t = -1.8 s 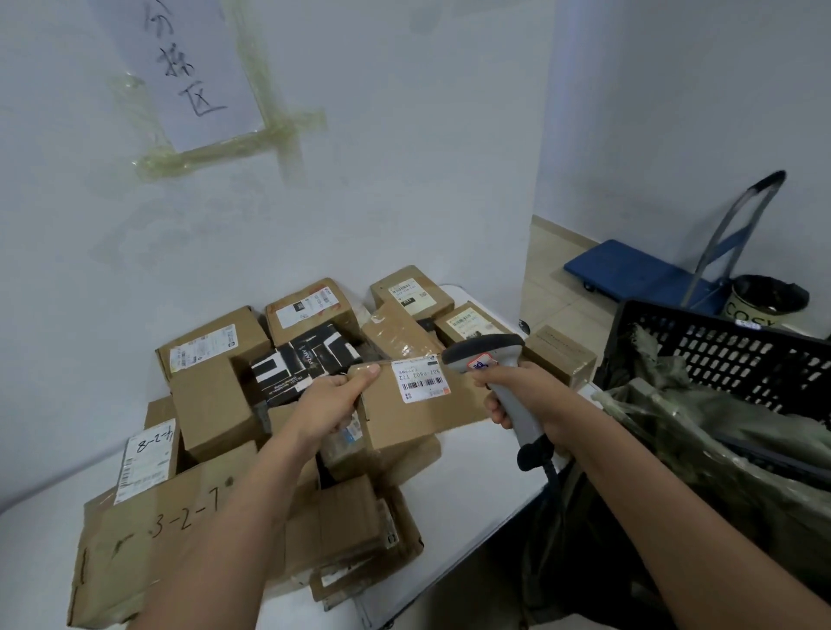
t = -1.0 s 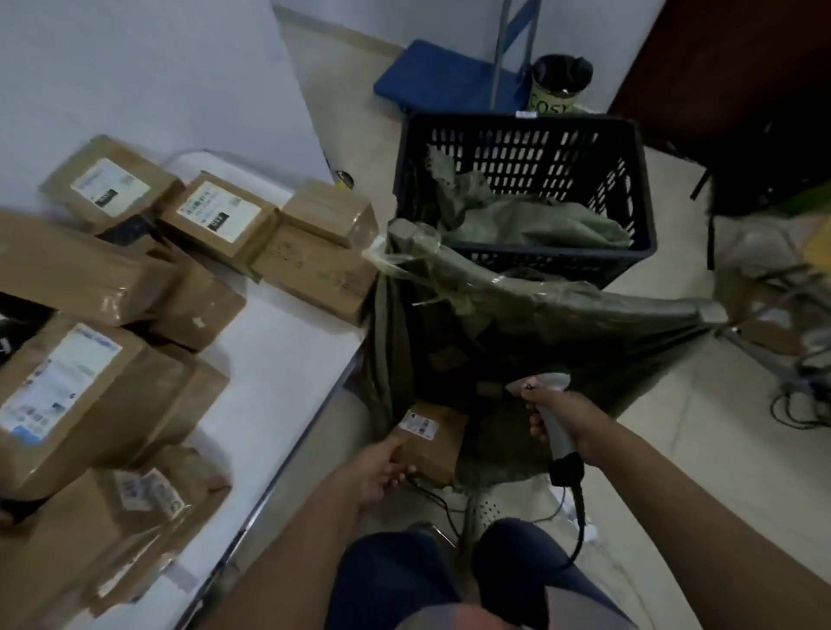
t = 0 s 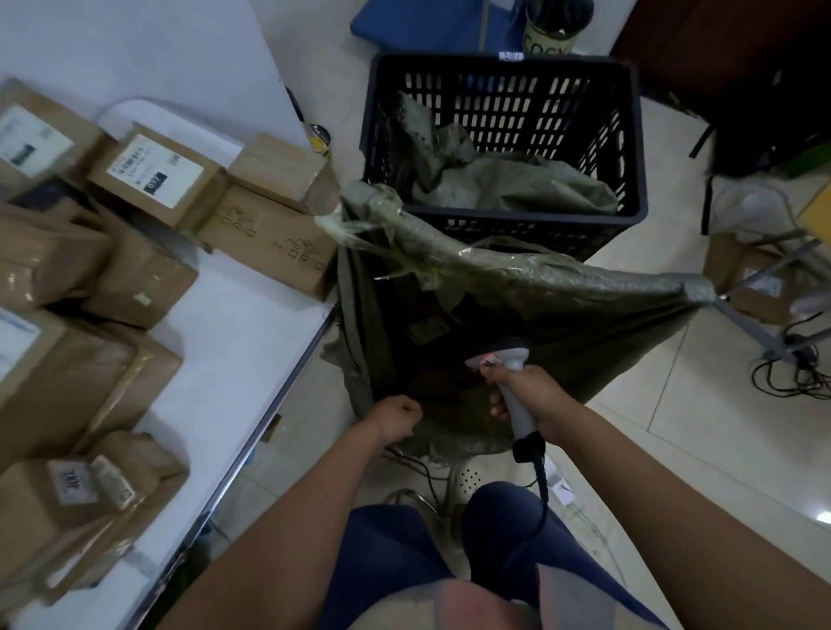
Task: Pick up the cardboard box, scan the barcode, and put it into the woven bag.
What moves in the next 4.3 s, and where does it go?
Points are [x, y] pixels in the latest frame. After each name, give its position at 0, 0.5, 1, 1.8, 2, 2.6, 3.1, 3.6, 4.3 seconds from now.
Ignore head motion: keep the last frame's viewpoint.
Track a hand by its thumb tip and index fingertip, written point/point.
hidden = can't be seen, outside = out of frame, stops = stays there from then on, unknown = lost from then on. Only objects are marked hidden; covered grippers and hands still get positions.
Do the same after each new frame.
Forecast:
gray handheld barcode scanner: [512, 390] [126, 336] outside outside outside outside outside outside outside
left hand: [417, 413]/[421, 413] [149, 387]/[171, 376] outside outside outside outside outside outside outside
right hand: [483, 368]/[486, 380] [55, 332]/[89, 342] outside outside outside outside outside outside outside

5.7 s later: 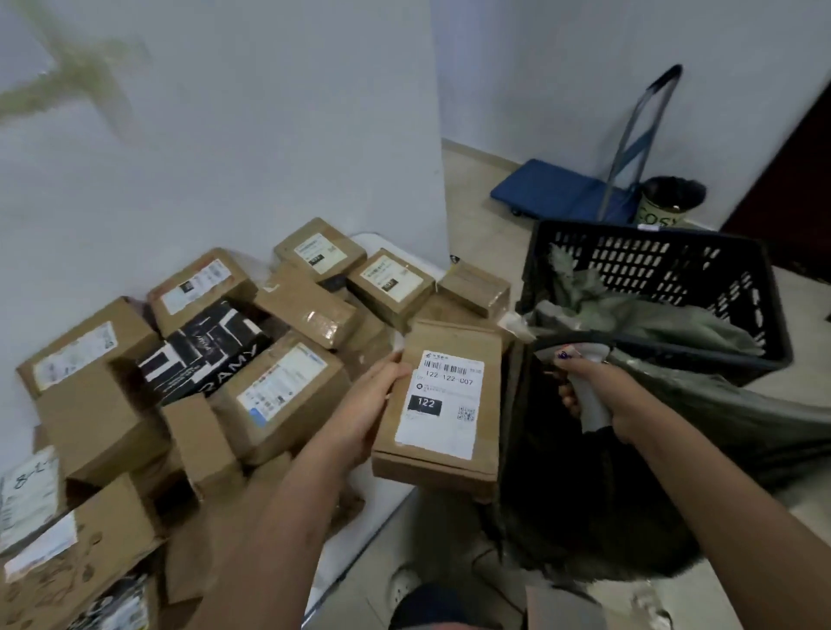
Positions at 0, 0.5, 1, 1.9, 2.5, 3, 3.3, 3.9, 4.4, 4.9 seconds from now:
gray handheld barcode scanner: [584, 382] [712, 506] [703, 508] [662, 509] [616, 472] [433, 392] [312, 391] [286, 397] [320, 377] [320, 364]
flat brown box marked 3-2-7 with 122 label: [441, 407] [581, 524] [587, 459] [513, 448] hidden hidden hidden hidden hidden hidden
small taped brown box with red-marked label: [204, 446] [204, 446] [204, 446] [204, 446] [204, 446] [204, 446] [204, 446] [174, 440] [165, 398] [206, 379]
left hand: [414, 367]/[419, 353] [554, 500]/[556, 509] [559, 445]/[559, 447] [497, 457]/[489, 458] [539, 462]/[539, 467] [385, 412]/[397, 410] [251, 414]/[267, 397] [196, 429]/[148, 389] [174, 412]/[125, 390] [223, 411]/[183, 373]
right hand: [552, 361]/[553, 380] [677, 476]/[683, 496] [669, 478]/[674, 497] [631, 479]/[631, 495] [585, 449]/[585, 465] [402, 381]/[409, 396] [275, 388]/[285, 400] [247, 393]/[257, 405] [281, 373]/[294, 384] [280, 354]/[291, 366]

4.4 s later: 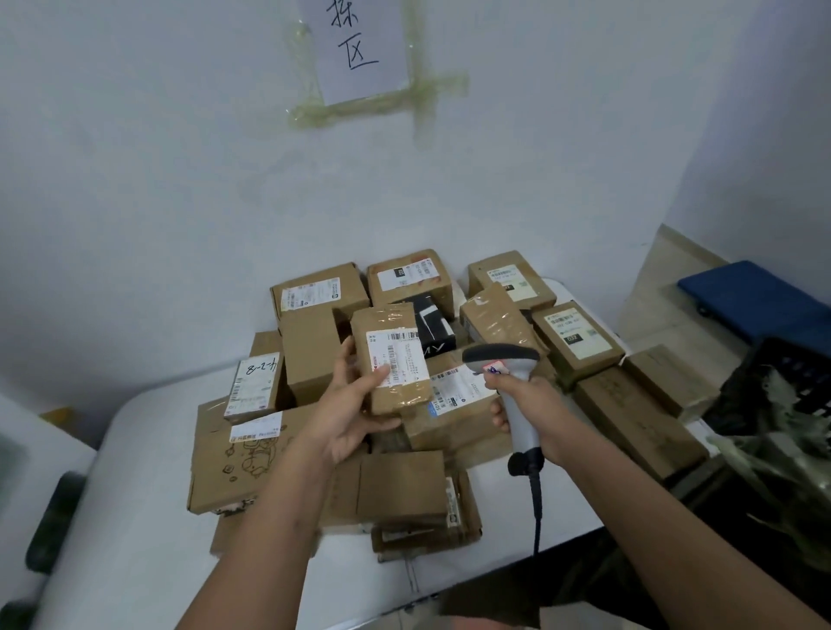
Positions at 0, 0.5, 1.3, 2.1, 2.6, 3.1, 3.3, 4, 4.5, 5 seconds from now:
gray handheld barcode scanner: [514, 397] [528, 388] [528, 401] [543, 403] [802, 593] outside outside outside outside [753, 601]
small taped brown box with red-marked label: [391, 357] [424, 356] [437, 388] [455, 392] [640, 522] outside outside [634, 555] hidden hidden
left hand: [391, 372]/[359, 337] [426, 389]/[400, 342] [409, 356]/[415, 357] [424, 364]/[431, 365] [597, 477]/[605, 490] outside outside [626, 552]/[623, 551] [658, 570]/[652, 569] [660, 553]/[673, 562]
right hand: [484, 378]/[485, 392] [498, 363]/[497, 377] [488, 382]/[491, 398] [505, 384]/[507, 400] [753, 546]/[756, 571] outside outside outside outside [720, 556]/[716, 576]

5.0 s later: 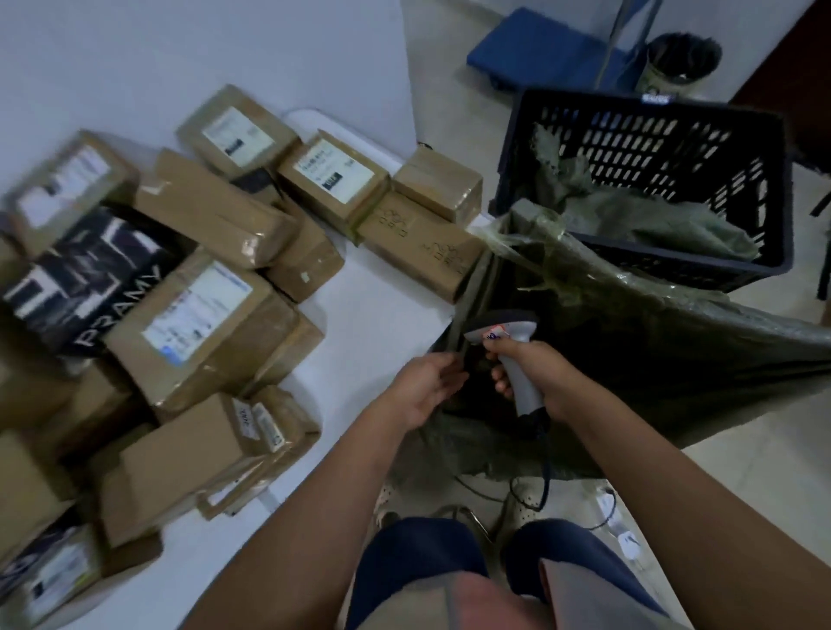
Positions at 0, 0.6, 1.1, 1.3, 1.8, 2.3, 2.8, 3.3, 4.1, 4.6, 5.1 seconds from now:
gray handheld barcode scanner: [514, 364] [214, 347] [46, 409] [21, 430] [51, 413] [94, 347] [109, 326] outside outside [5, 321] [312, 273]
flat brown box with cartoon and Happy print: [26, 494] [26, 494] [26, 494] [4, 513] outside outside outside outside outside outside [185, 253]
left hand: [454, 357]/[466, 357] [158, 374]/[182, 354] outside outside outside outside outside outside outside outside [81, 315]/[4, 234]
right hand: [485, 341]/[487, 359] [163, 340]/[180, 354] outside/[14, 424] outside outside/[24, 424] [35, 344]/[61, 354] [44, 322]/[80, 329] outside outside outside [259, 257]/[278, 279]

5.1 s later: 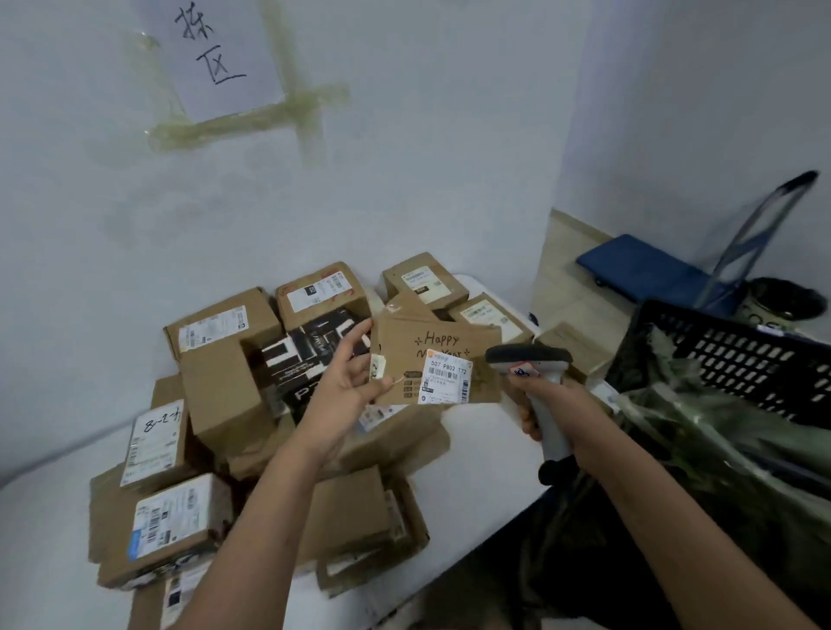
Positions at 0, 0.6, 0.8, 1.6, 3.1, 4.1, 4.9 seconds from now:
gray handheld barcode scanner: [541, 400] outside outside outside [311, 431] [440, 390] [415, 361]
flat brown box with cartoon and Happy print: [435, 361] [640, 558] [655, 615] hidden hidden hidden hidden
small brown box with black printed sides and blue-white label: [166, 527] hidden hidden hidden [167, 521] [318, 414] [342, 394]
left hand: [391, 382]/[374, 326] [612, 558]/[597, 508] [634, 581]/[601, 559] outside [202, 542]/[216, 456] [339, 429]/[392, 372] [314, 390]/[308, 396]
right hand: [508, 379]/[512, 397] [785, 567]/[790, 591] [823, 607]/outside outside [268, 422]/[281, 433] [410, 373]/[418, 385] [377, 360]/[390, 368]

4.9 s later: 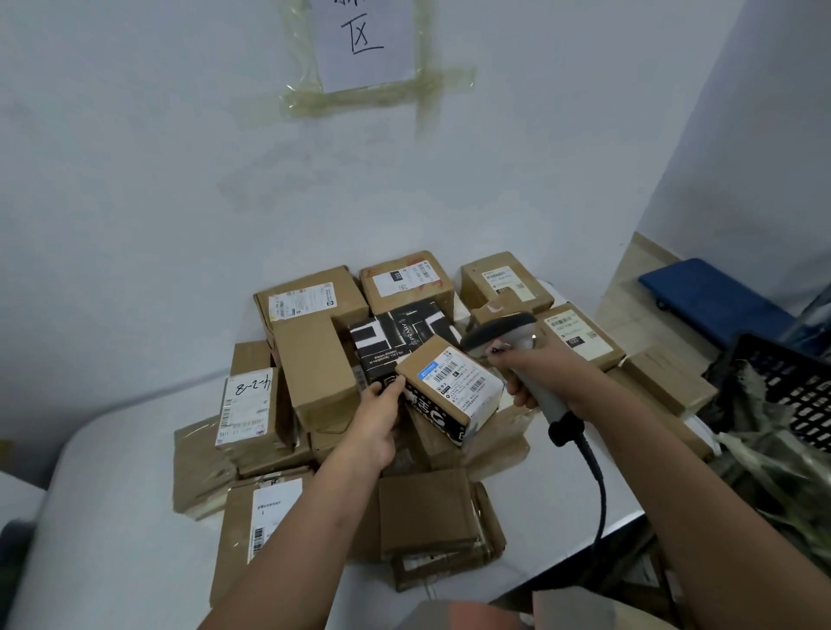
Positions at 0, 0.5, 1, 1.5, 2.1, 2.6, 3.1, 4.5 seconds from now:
gray handheld barcode scanner: [530, 366] [516, 359] [520, 360] [537, 379] [566, 407] outside outside [638, 508]
small brown box with black printed sides and blue-white label: [449, 390] [449, 389] [448, 391] [455, 391] [478, 424] [692, 520] outside hidden
left hand: [405, 380]/[391, 384] [411, 361]/[404, 378] [424, 370]/[406, 380] [423, 372]/[416, 376] [479, 391]/[457, 382] [676, 482]/[648, 480] outside [566, 509]/[570, 503]
right hand: [489, 360]/[500, 370] [479, 363]/[494, 372] [480, 365]/[493, 372] [504, 358]/[513, 367] [533, 382]/[532, 393] [813, 527]/[802, 541] outside [605, 483]/[599, 499]

